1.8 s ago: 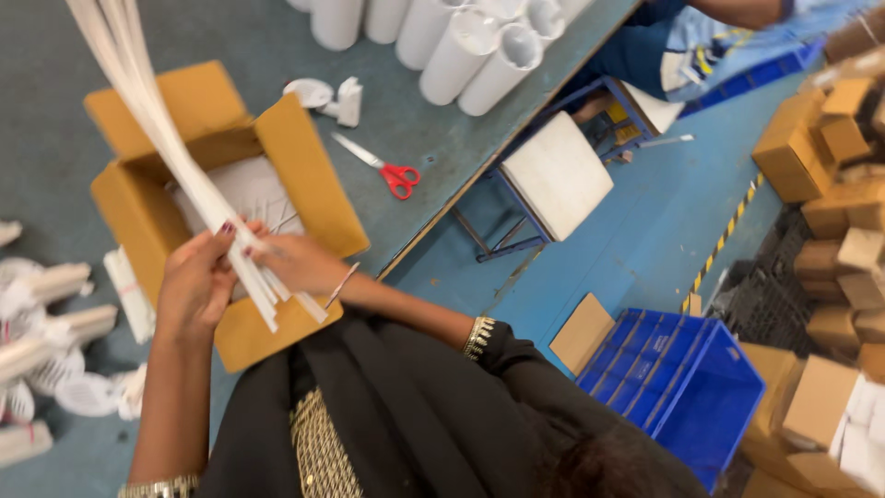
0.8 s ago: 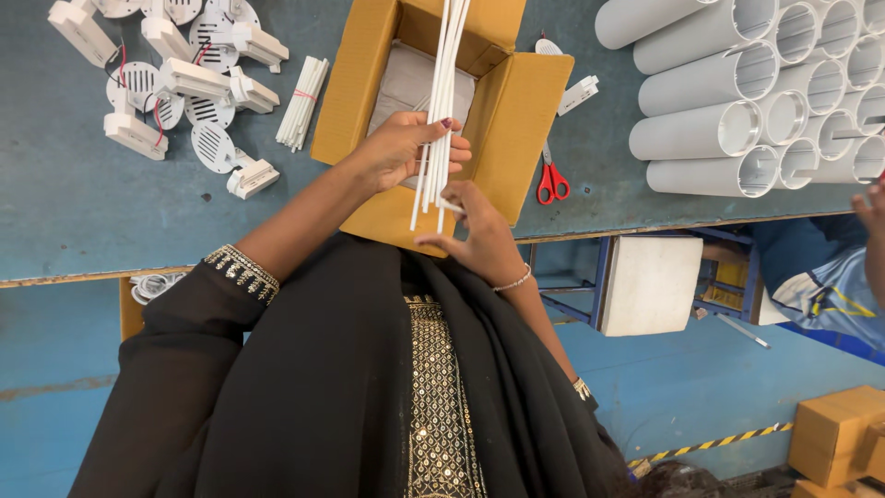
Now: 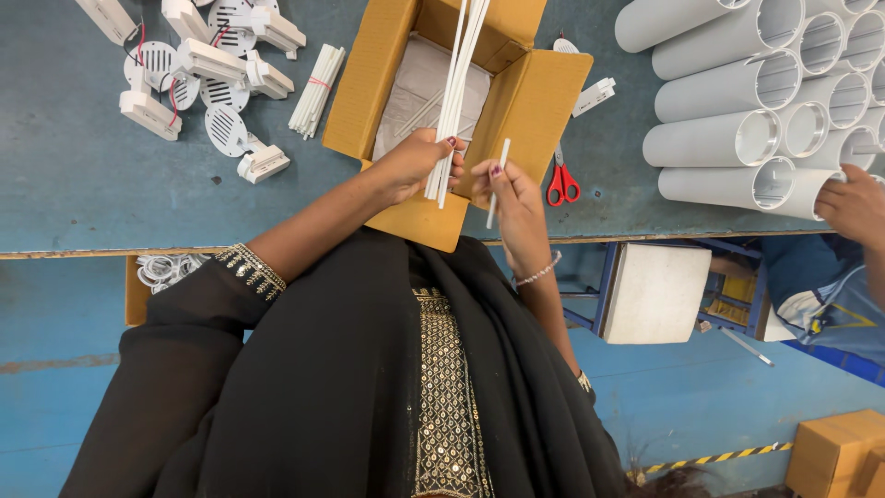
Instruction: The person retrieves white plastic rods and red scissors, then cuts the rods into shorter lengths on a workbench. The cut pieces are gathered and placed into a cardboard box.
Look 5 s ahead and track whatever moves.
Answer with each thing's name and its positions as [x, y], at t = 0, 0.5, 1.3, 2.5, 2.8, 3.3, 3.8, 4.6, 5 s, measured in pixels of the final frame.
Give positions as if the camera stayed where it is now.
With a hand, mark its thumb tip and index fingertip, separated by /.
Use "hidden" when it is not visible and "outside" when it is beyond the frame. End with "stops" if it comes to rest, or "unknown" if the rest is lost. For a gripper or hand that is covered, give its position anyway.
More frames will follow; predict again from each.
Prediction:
bundle of long white plastic rods: [458, 80] [460, 80] [461, 78] [465, 68] [464, 64] [452, 62] [438, 68] [439, 78] [441, 70]
short white plastic rod: [498, 183] [456, 164] hidden hidden hidden hidden hidden hidden hidden
left hand: [454, 140]/[462, 149] [450, 139]/[459, 148] [466, 130]/[468, 141] [469, 132]/[471, 154] [465, 133]/[468, 162] [431, 168]/[435, 185] [406, 164]/[422, 183] [411, 169]/[426, 184] [424, 167]/[437, 174]
right hand: [489, 166]/[471, 171] [445, 158]/[467, 155] [431, 199]/[469, 176] [438, 189]/[473, 159] [439, 186]/[469, 153] [430, 144]/[421, 144] [421, 143]/[416, 152] [425, 149]/[416, 146] [416, 179]/[449, 111]

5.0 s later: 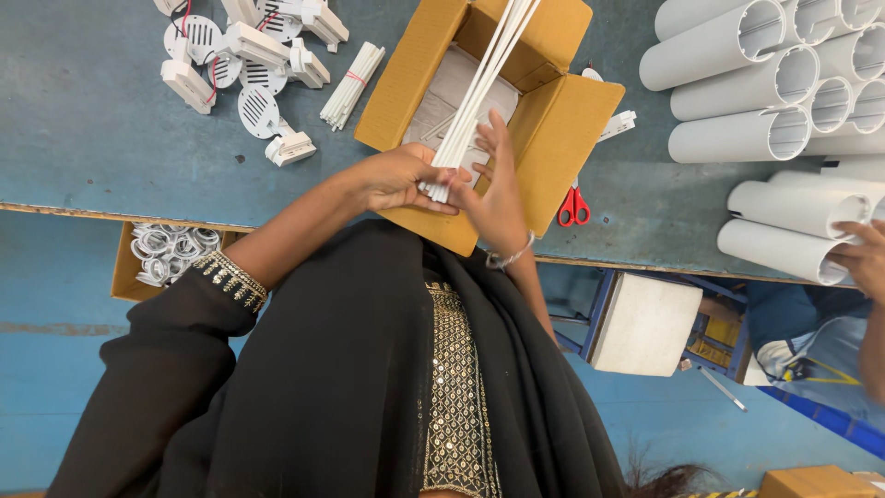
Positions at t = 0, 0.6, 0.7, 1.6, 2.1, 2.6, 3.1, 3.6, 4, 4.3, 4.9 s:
bundle of long white plastic rods: [484, 80] [497, 86] [497, 86] [494, 80] [494, 83] [491, 81] [495, 76] [493, 80] [494, 82] [493, 81] [503, 84]
left hand: [454, 170]/[464, 179] [472, 183]/[487, 193] [471, 183]/[485, 194] [451, 188]/[464, 205] [448, 177]/[448, 192] [449, 164]/[446, 174] [452, 165]/[447, 164] [454, 171]/[456, 172] [460, 176]/[463, 174] [466, 170]/[470, 171] [477, 172]/[479, 172]
right hand: [445, 180]/[486, 120] [438, 214]/[508, 136] [438, 212]/[511, 134] [465, 147]/[454, 132] [458, 145]/[453, 131] [459, 135]/[455, 120] [461, 132]/[457, 118] [461, 132]/[458, 121] [465, 133]/[474, 112] [433, 207]/[503, 134] [448, 201]/[499, 143]

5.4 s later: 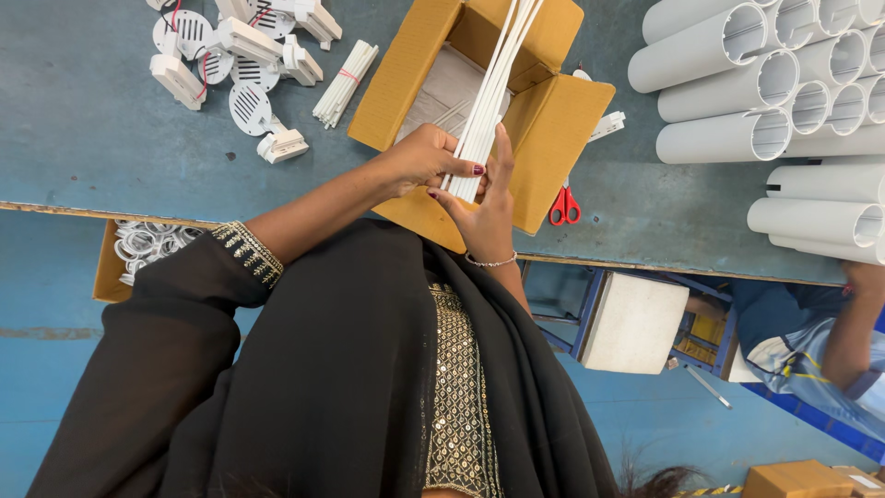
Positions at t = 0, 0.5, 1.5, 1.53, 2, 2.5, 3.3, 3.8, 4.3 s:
bundle of long white plastic rods: [496, 79] [488, 75] [488, 77] [487, 77] [483, 77] [484, 73] outside outside [499, 50]
left hand: [475, 168]/[477, 169] [468, 161]/[472, 162] [458, 176]/[463, 176] [456, 176]/[461, 176] [453, 161]/[460, 180] [449, 167]/[451, 180] [468, 167]/[468, 163] [465, 163]/[471, 158] [462, 165]/[462, 166]
right hand: [431, 191]/[502, 128] [450, 195]/[501, 135] [468, 138]/[448, 138] [466, 138]/[446, 137] [457, 135]/[442, 130] [457, 135]/[444, 130] [469, 123]/[454, 119] [471, 128]/[455, 127] [468, 118]/[454, 115]

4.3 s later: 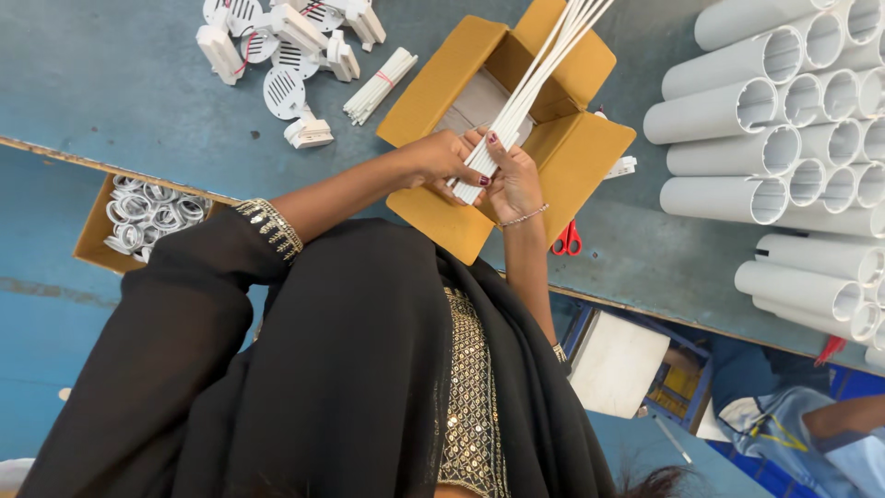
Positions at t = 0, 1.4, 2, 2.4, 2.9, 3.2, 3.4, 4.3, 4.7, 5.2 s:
bundle of long white plastic rods: [535, 80] [532, 92] [527, 96] [526, 98] [525, 98] [531, 105] [540, 99] [550, 37] [533, 54] [508, 65]
red-handled scissors: [568, 235] [568, 235] [568, 235] [568, 235] [568, 235] [568, 235] [568, 235] [565, 241] [579, 253] [623, 227]
left hand: [482, 181]/[481, 182] [471, 183]/[468, 187] [480, 181]/[474, 185] [483, 184]/[478, 186] [485, 179]/[479, 181] [491, 187]/[486, 187] [495, 187]/[491, 187] [432, 182]/[435, 181] [409, 199]/[413, 201] [388, 207]/[394, 206]
right hand: [496, 138]/[482, 134] [498, 138]/[484, 133] [496, 135]/[484, 132] [496, 134]/[484, 131] [449, 192]/[538, 144] [455, 196]/[536, 137] [463, 198]/[536, 137] [646, 256]/[651, 239] [634, 277]/[616, 256] [645, 282]/[583, 267]

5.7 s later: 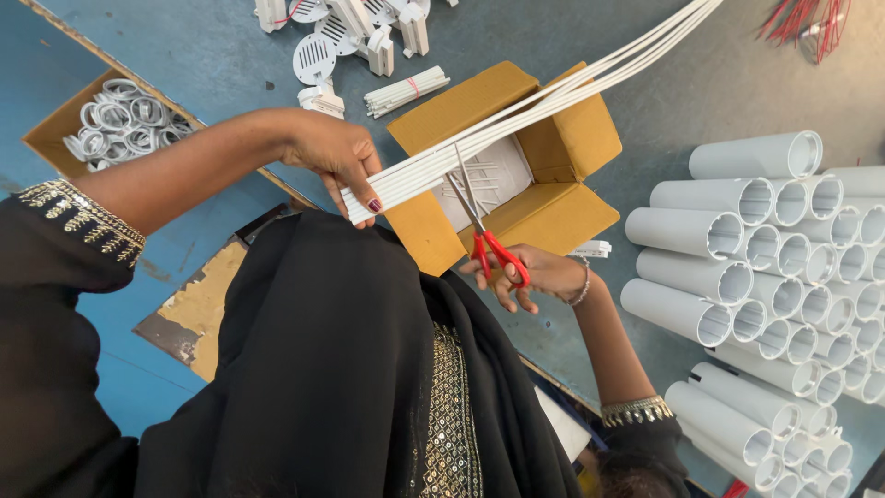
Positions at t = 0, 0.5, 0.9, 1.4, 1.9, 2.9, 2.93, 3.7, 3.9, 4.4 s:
red-handled scissors: [483, 235] [466, 224] [464, 216] [465, 225] [464, 231] [459, 234] [459, 234] [454, 245] [452, 245] [444, 232]
left hand: [371, 206]/[377, 211] [381, 216]/[389, 222] [380, 214]/[386, 220] [376, 211]/[381, 218] [372, 210]/[376, 215] [362, 228]/[364, 230] [361, 228]/[363, 230] [356, 232]/[361, 234] stops
right hand: [509, 270]/[470, 271] [496, 264]/[454, 262] [499, 253]/[461, 263] [492, 258]/[475, 275] [485, 259]/[477, 285] [479, 271]/[472, 285] [480, 270]/[472, 284] [476, 283]/[467, 296] [474, 285]/[464, 296] [472, 275]/[454, 288]

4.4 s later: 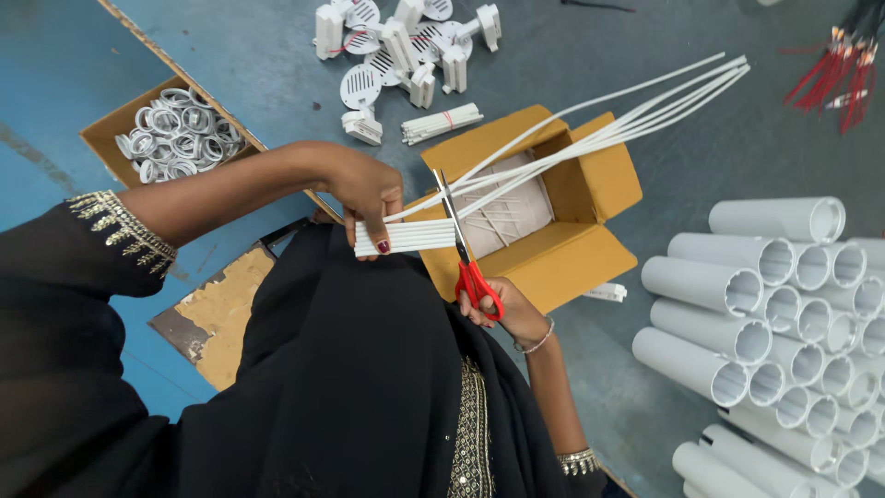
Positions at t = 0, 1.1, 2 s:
bundle of long white plastic rods: [560, 152] [575, 152] [601, 140]
red-handled scissors: [465, 257] [582, 261] [610, 271]
left hand: [383, 250]/[382, 251] [428, 230]/[429, 233] [494, 213]/[482, 220]
right hand: [488, 301]/[469, 313] [576, 316]/[537, 309] [582, 298]/[556, 294]

